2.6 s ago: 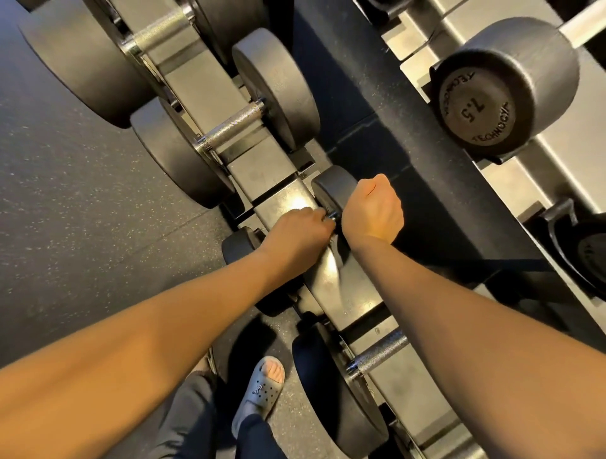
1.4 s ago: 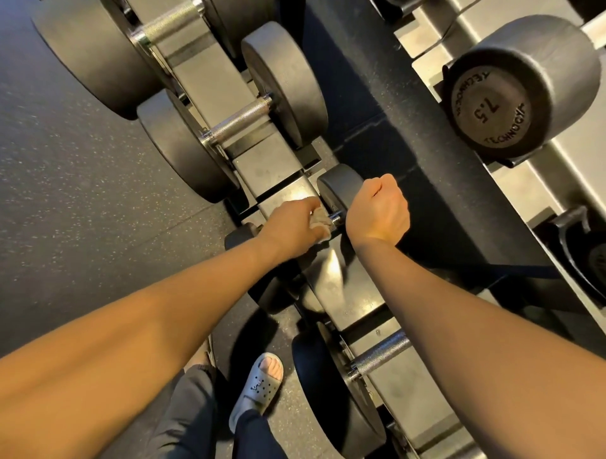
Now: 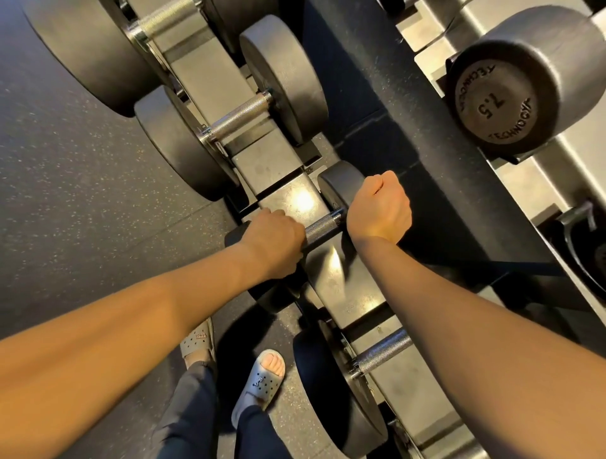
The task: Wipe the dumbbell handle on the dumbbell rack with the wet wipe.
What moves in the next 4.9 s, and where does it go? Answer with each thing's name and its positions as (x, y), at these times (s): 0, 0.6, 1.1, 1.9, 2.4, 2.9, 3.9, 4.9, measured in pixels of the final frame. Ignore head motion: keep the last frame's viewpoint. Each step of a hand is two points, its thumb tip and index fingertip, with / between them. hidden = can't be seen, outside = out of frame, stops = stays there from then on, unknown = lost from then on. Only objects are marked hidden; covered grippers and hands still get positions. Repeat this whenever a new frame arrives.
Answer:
crumpled white wet wipe: hidden (301, 217) (300, 246) (185, 154) (211, 117) (209, 124) (207, 136) (219, 141)
left hand: (302, 246)/(294, 239) (310, 238)/(303, 235) (303, 251)/(294, 256) (183, 161)/(185, 146) (157, 80)/(169, 98) (154, 80)/(167, 80) (163, 77)/(170, 81) (165, 84)/(169, 82)
right hand: (383, 180)/(370, 195) (383, 180)/(369, 196) (382, 177)/(369, 193) (194, 145)/(190, 150) (203, 116)/(203, 111) (212, 126)/(221, 141) (211, 132)/(210, 137) (216, 142)/(215, 138)

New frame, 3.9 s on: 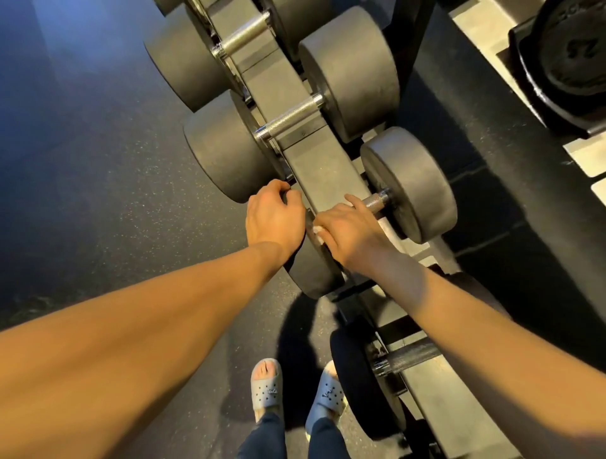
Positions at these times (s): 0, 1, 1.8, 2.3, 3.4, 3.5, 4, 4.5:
crumpled white wet wipe: (318, 234) (330, 239) (366, 214) (383, 205) (329, 227) (348, 204) (339, 217) (329, 229)
right hand: (323, 230)/(322, 235) (328, 241)/(326, 236) (363, 209)/(356, 223) (384, 206)/(372, 215) (330, 224)/(334, 241) (346, 200)/(353, 205) (351, 203)/(348, 194) (338, 232)/(334, 230)

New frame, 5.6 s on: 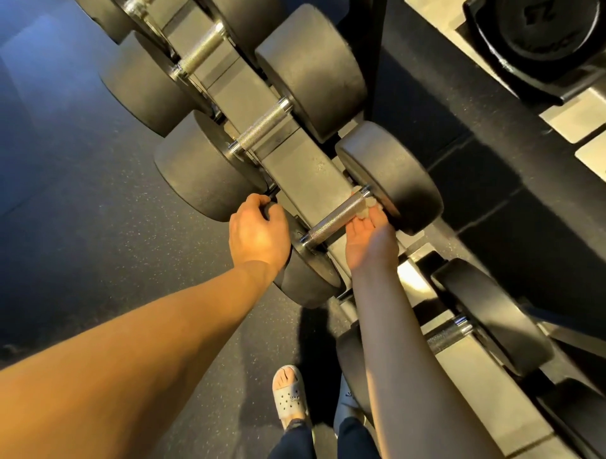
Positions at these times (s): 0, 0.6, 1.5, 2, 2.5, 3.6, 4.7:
crumpled white wet wipe: (365, 205) (352, 218) (366, 191) (363, 196) (355, 192) (331, 216) hidden
left hand: (270, 203)/(274, 201) (320, 207)/(319, 182) (350, 196)/(363, 203) (356, 201)/(366, 198) (356, 189)/(358, 195) (331, 210)/(327, 212) (337, 212)/(333, 214)
right hand: (370, 209)/(364, 199) (363, 222)/(350, 207) (392, 136)/(386, 144) (389, 138)/(389, 145) (389, 140)/(391, 151) stops

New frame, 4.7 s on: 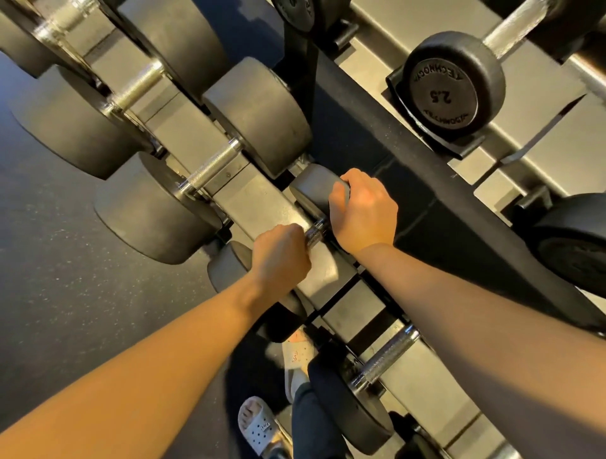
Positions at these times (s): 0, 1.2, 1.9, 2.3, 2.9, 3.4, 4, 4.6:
crumpled white wet wipe: hidden (323, 234) hidden hidden (236, 199) (201, 169) (177, 168) hidden
left hand: (296, 245)/(293, 247) (319, 225)/(317, 220) (280, 259)/(279, 254) (288, 263)/(284, 253) (244, 199)/(231, 195) (113, 150)/(125, 161) (130, 155)/(134, 165) (130, 155)/(130, 163)
right hand: (339, 184)/(344, 193) (336, 182)/(341, 190) (339, 183)/(342, 190) (339, 183)/(342, 191) (241, 169)/(235, 176) (202, 166)/(205, 165) (180, 173)/(183, 177) (187, 186)/(186, 186)

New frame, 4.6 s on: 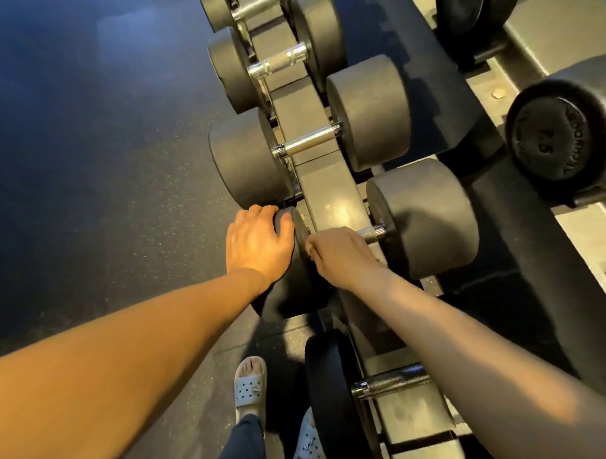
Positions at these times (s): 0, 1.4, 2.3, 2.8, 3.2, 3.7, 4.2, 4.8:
crumpled white wet wipe: hidden (317, 255) (326, 269) (335, 249) (343, 240) (322, 250) (370, 236) (345, 259)
right hand: (315, 252)/(314, 249) (324, 258)/(319, 250) (327, 273)/(326, 279) (349, 256)/(339, 252) (356, 251)/(351, 248) (333, 252)/(339, 251) (371, 238)/(370, 239) (353, 256)/(347, 253)

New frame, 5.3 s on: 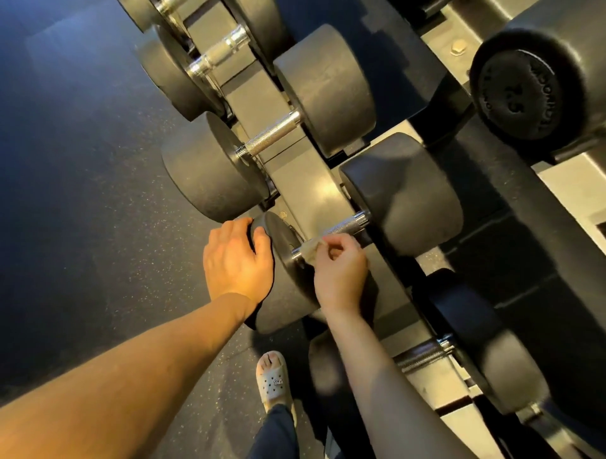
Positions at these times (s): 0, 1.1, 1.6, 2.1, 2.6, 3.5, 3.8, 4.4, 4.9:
crumpled white wet wipe: (312, 249) (310, 234) (351, 240) (362, 235) (365, 233) (366, 229) (349, 232) (342, 201) (357, 214)
left hand: (258, 224)/(258, 226) (256, 224)/(262, 241) (257, 225)/(256, 226) (256, 226)/(254, 222) (258, 226)/(255, 221) (259, 226)/(257, 224) (258, 224)/(258, 215) (342, 206)/(339, 195) (350, 210)/(352, 218)
right hand: (321, 242)/(318, 238) (315, 248)/(313, 243) (349, 244)/(348, 232) (360, 232)/(356, 224) (362, 239)/(352, 219) (357, 235)/(352, 219) (349, 235)/(356, 220) (423, 168)/(412, 155) (410, 145)/(406, 135)

